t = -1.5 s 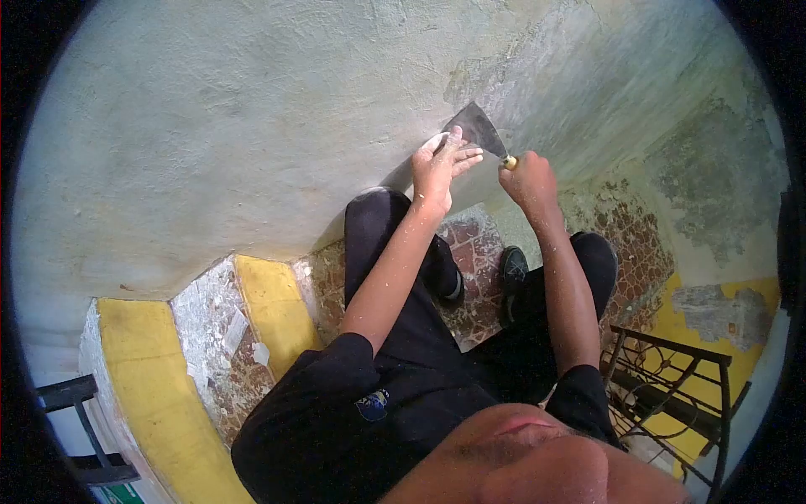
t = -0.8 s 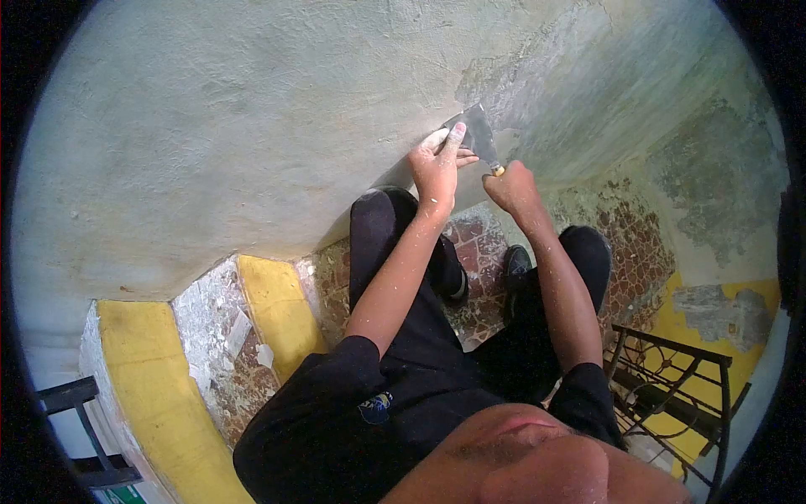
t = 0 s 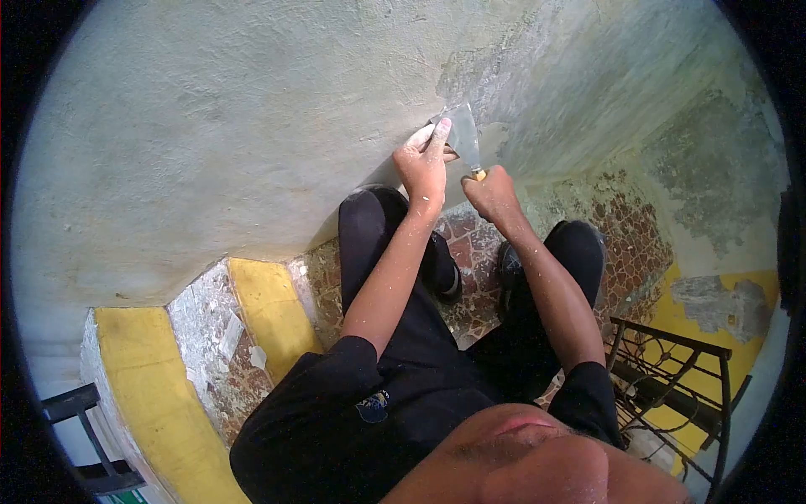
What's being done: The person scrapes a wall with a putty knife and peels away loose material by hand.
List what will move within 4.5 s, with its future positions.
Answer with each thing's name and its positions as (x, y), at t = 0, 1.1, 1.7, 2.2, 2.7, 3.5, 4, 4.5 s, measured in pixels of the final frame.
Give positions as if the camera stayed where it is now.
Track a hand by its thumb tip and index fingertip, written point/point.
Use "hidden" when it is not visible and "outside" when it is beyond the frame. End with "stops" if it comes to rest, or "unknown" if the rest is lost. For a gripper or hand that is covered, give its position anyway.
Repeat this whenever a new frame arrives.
metal putty knife with yellow handle: (467, 142) (475, 133) (472, 131) (452, 112) (471, 129) (468, 134) (468, 91) (474, 143)
left hand: (445, 123)/(448, 126) (445, 120)/(456, 130) (441, 116)/(453, 126) (438, 77)/(432, 79) (445, 116)/(452, 125) (440, 115)/(443, 116) (452, 59)/(444, 66) (450, 131)/(457, 145)
right hand: (470, 181)/(481, 190) (494, 166)/(507, 171) (491, 165)/(500, 172) (426, 153)/(435, 167) (488, 163)/(497, 167) (471, 170)/(481, 181) (436, 129)/(447, 147) (481, 175)/(490, 180)

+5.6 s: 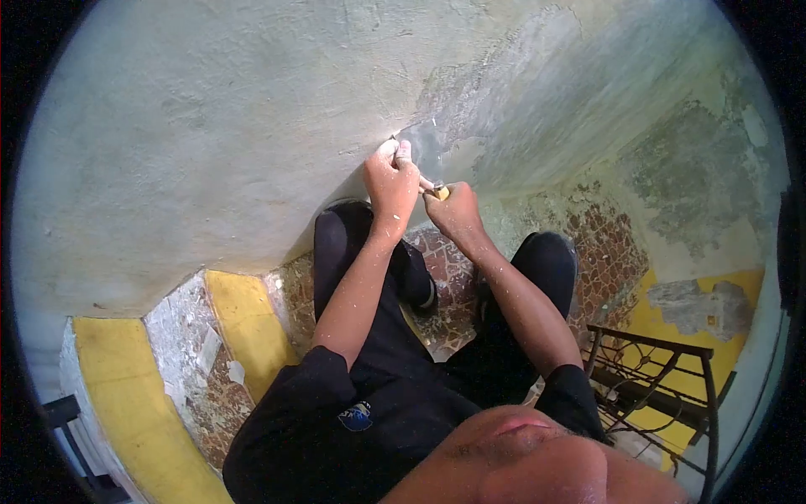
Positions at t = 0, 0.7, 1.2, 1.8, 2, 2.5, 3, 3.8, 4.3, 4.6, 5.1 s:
metal putty knife with yellow handle: (429, 160) (417, 156) (424, 154) (446, 122) (445, 144) (472, 134) (432, 146) (429, 139) (466, 88) (445, 132) (433, 139)
left hand: (405, 140)/(411, 162) (399, 136)/(400, 143) (406, 129)/(406, 137) (435, 94)/(436, 107) (417, 122)/(421, 130) (444, 179)/(434, 176) (430, 209)/(427, 203) (423, 200)/(420, 197) (429, 203)/(420, 197) (431, 227)/(431, 219) (427, 224)/(431, 220)
right hand: (429, 192)/(436, 204) (399, 202)/(403, 213) (408, 190)/(422, 209) (420, 148)/(419, 168) (450, 182)/(454, 187) (470, 173)/(480, 122) (440, 186)/(424, 139) (436, 179)/(422, 125) (462, 137)/(470, 73) (460, 169)/(442, 121) (443, 179)/(424, 125)

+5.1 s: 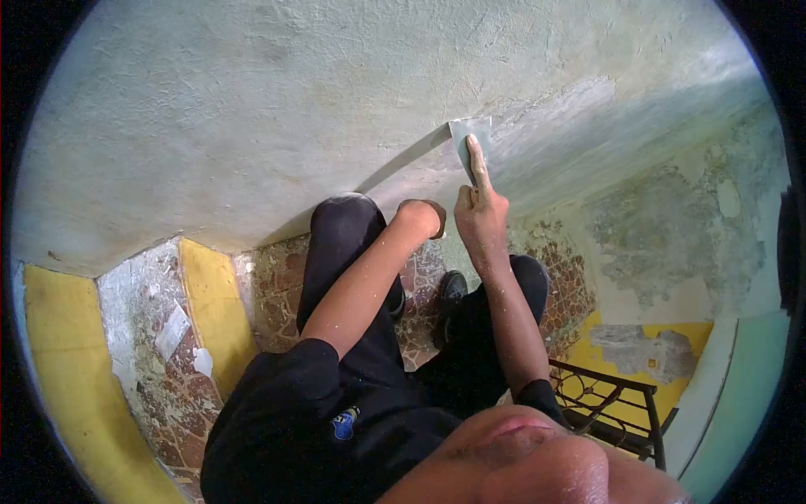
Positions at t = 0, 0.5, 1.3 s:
metal putty knife with yellow handle: (475, 152) (466, 147) (510, 139)
right hand: (471, 191)/(474, 138) (455, 191)/(472, 132) (494, 167)/(520, 116)

